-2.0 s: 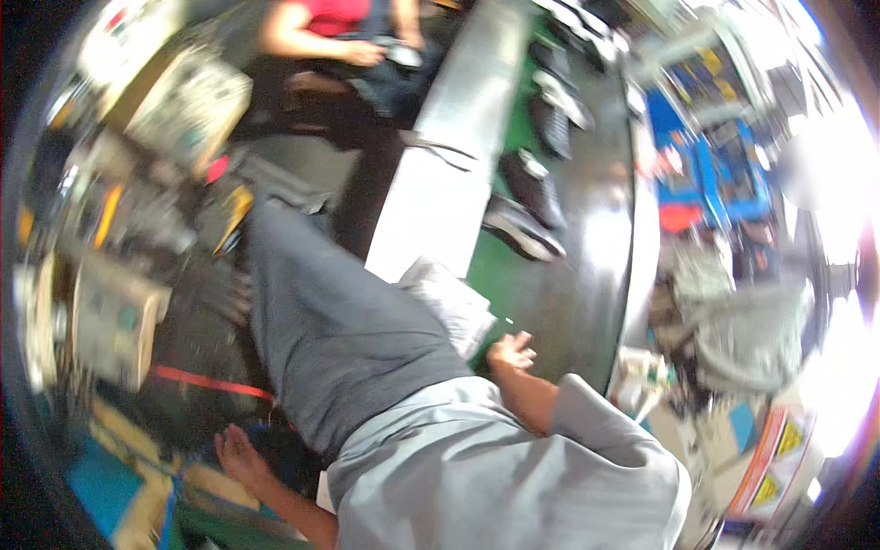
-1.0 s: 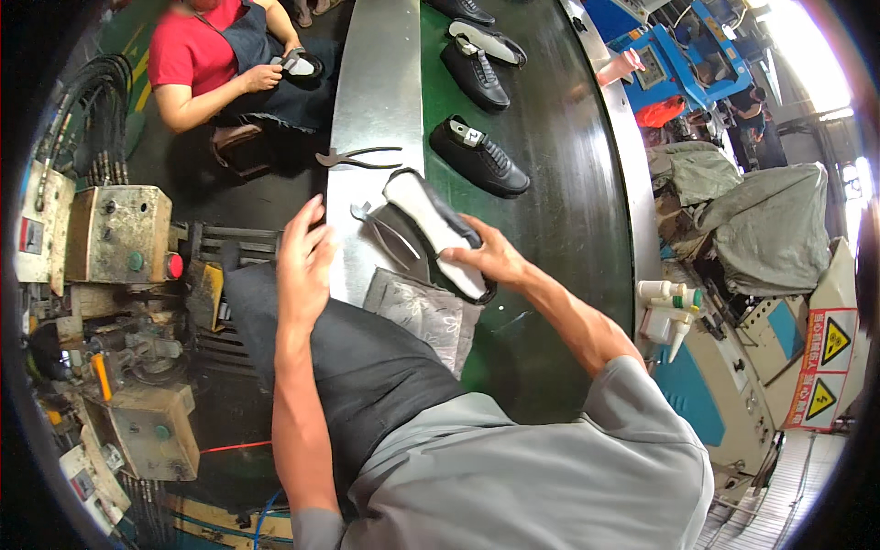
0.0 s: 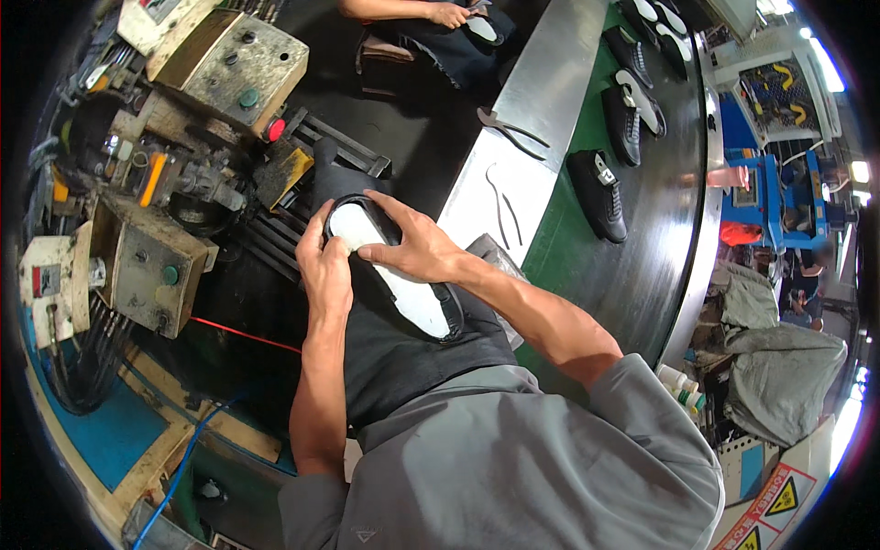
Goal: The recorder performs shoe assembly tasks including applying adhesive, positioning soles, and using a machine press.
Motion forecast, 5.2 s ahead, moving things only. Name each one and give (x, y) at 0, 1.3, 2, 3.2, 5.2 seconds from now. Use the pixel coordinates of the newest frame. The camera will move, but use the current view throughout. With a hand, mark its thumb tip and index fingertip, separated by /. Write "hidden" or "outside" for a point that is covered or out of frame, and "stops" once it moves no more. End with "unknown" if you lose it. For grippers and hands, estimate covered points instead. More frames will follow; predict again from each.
black shoe with white insole: (395, 269) (405, 268) (361, 238) (110, 152) (73, 139)
left hand: (342, 240)/(337, 202) (354, 204)/(363, 188) (301, 206)/(306, 199) (92, 345)/(80, 333) unknown
right hand: (362, 254)/(372, 190) (397, 286)/(403, 227) (412, 314)/(375, 287) (148, 214)/(113, 184) (588, 257)/(613, 236)

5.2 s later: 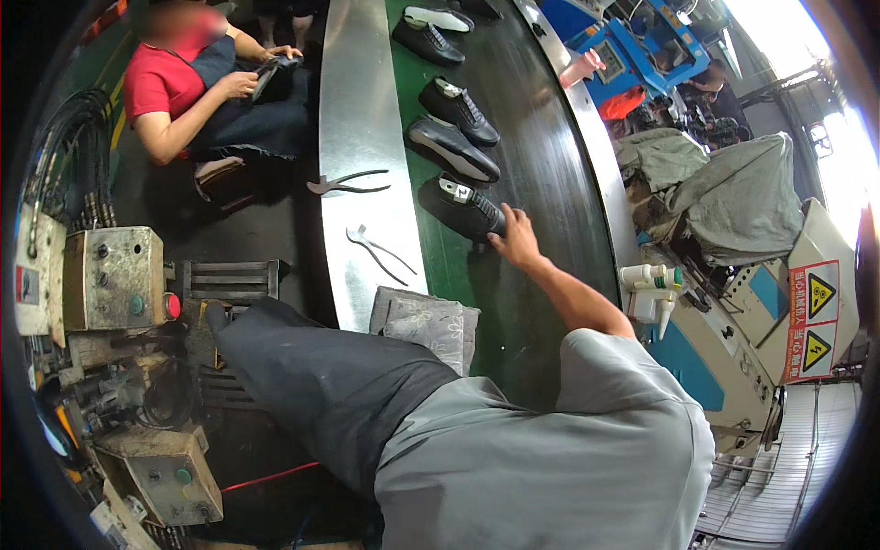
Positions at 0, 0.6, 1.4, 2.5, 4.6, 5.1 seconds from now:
black shoe with white insole: (462, 209) (433, 224) (289, 423) (292, 443) (277, 374) (244, 375)
right hand: (485, 237)/(496, 204) (438, 221)/(425, 229) (301, 379)/(306, 377) (271, 441)/(223, 396) (352, 397)/(308, 399) (330, 396)/(284, 388)

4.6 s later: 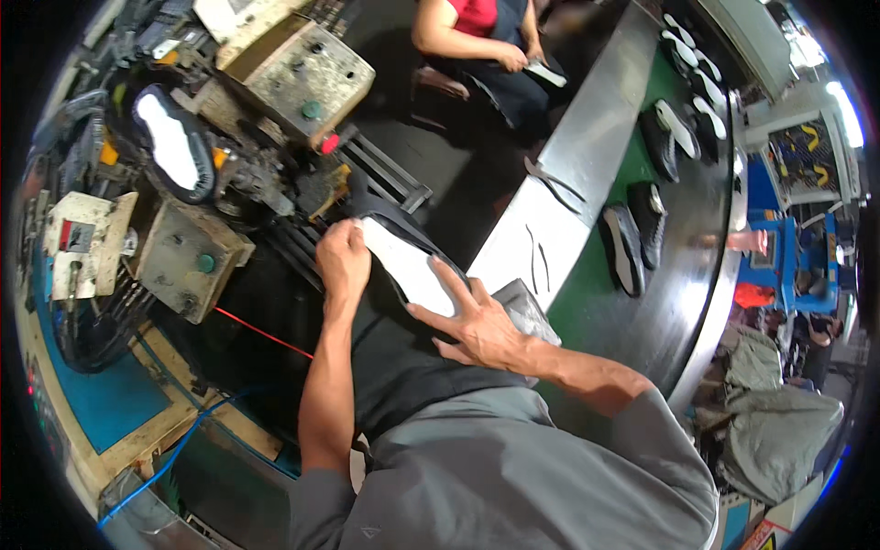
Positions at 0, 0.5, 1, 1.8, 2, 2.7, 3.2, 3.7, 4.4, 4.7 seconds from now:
black shoe with white insole: (172, 142) (172, 142) (141, 203) (256, 394) (268, 383) (260, 325) (248, 302) (279, 368) (219, 432) hidden
black shoe with white insole: (408, 268) (387, 239) (140, 106) (137, 146) (137, 139) (109, 92) (184, 153) stops
left hand: (358, 227)/(357, 224) (253, 219)/(260, 210) (132, 249)/(160, 199) (246, 426)/(272, 380) (255, 411)/(285, 370) (244, 344)/(275, 322) (256, 322)/(227, 293) (293, 390)/(261, 359) (228, 443)/(220, 439) (254, 373)/(248, 356)
right hand: (444, 339)/(415, 309) (444, 321)/(415, 283) (231, 190)/(193, 146) (199, 201)/(172, 157) (201, 200)/(172, 158) (142, 151)/(132, 113) (179, 242)/(196, 201) (297, 350)/(292, 337) (417, 282)/(410, 273) (622, 243)/(621, 235)

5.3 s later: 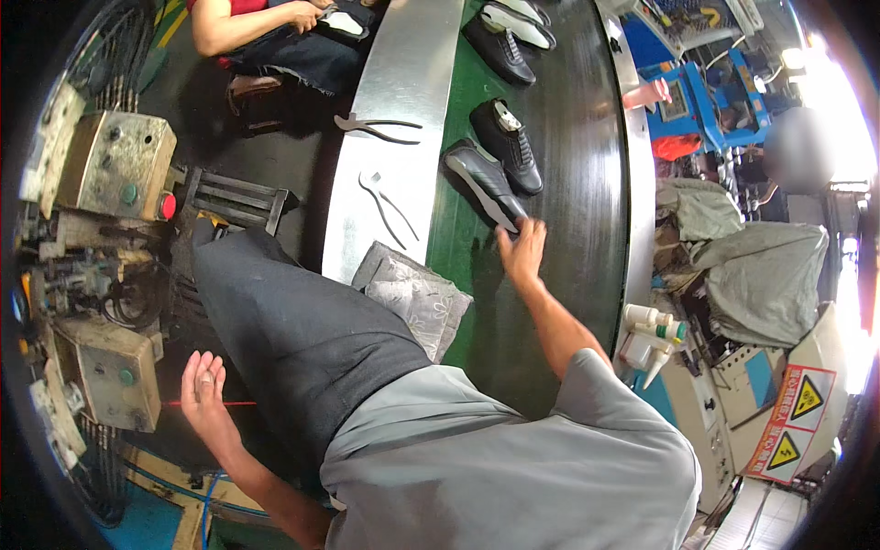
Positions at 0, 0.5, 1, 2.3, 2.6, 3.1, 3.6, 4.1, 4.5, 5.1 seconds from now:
black shoe with white insole: (484, 184) (457, 212) (276, 310) (288, 328) (293, 329) (283, 326) (276, 335) (251, 346) (265, 346) (250, 294)
left hand: (201, 370)/(198, 351) (302, 246)/(299, 221) (187, 289)/(184, 268) (214, 311)/(211, 284) (220, 308)/(220, 284) (217, 313)/(200, 282) (213, 325)/(194, 291) (273, 443)/(163, 339) (276, 399)/(218, 339) (201, 292)/(196, 281)
right hand: (497, 234)/(523, 214) (457, 226)/(476, 199) (291, 353)/(283, 276) (225, 293)/(228, 285) (237, 318)/(237, 280) (257, 315)/(263, 290) (286, 356)/(282, 303) (286, 342)/(242, 279) (294, 339)/(255, 288) (305, 361)/(249, 333)

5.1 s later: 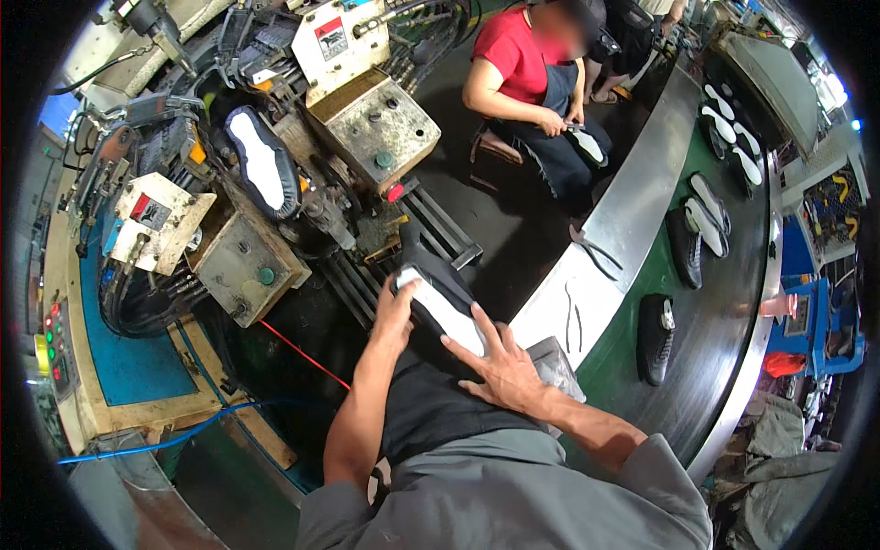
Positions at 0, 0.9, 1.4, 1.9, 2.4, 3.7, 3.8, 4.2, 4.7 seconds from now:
black shoe with white insole: (261, 162) (231, 272) (295, 414) (314, 422) (317, 395) (318, 372) (315, 363) (310, 308) (301, 299)
black shoe with white insole: (443, 309) (278, 133) (278, 135) (271, 134) (280, 158) (263, 148) (259, 149) (231, 138) hidden
left hand: (413, 280)/(405, 268) (207, 308)/(245, 273) (276, 438)/(305, 408) (294, 449)/(329, 413) (297, 415)/(328, 386) (307, 404)/(311, 364) (315, 397)/(308, 351) (333, 356)/(287, 315) (337, 337)/(283, 308)
right hand: (465, 383)/(448, 337) (293, 194)/(265, 156) (286, 196)/(265, 159) (279, 189)/(260, 152) (336, 236)/(339, 194) (282, 213)/(257, 183) (280, 209)/(252, 178) (242, 166)/(225, 138) (237, 187)/(221, 142)

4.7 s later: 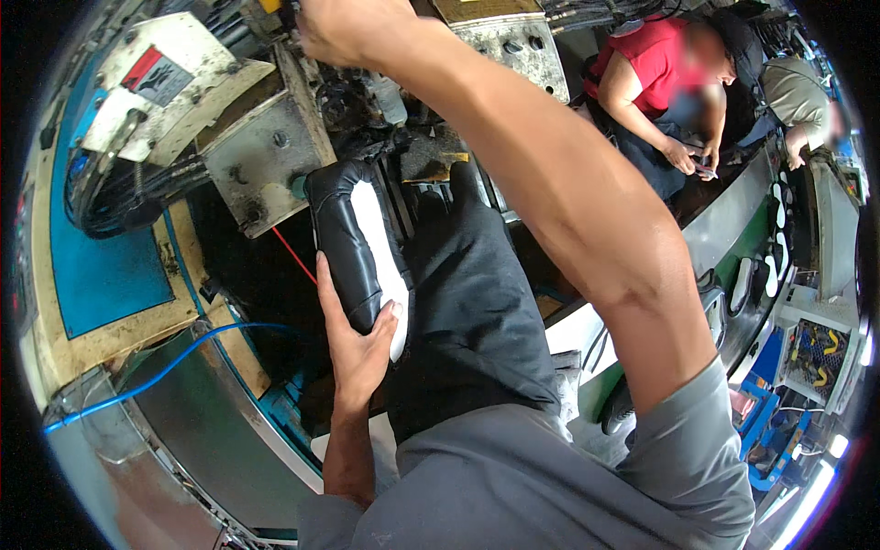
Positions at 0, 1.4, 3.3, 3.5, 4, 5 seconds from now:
black shoe with white insole: (357, 258) (456, 320) (457, 325) (469, 320) (470, 312) (471, 308)
silver lasting pliers: hidden (618, 334) (528, 325) (549, 294) (547, 310) (555, 289)
left hand: (390, 314)/(323, 257) (462, 283)/(438, 273) (458, 313)/(440, 266) (451, 308)/(438, 269) (473, 310)/(453, 259) (479, 289)/(452, 251)
right hand: (305, 69)/outside (593, 335)/(598, 331) (487, 322)/(488, 310) (479, 307)/(487, 294) (516, 309)/(528, 307) (525, 290)/(536, 280)

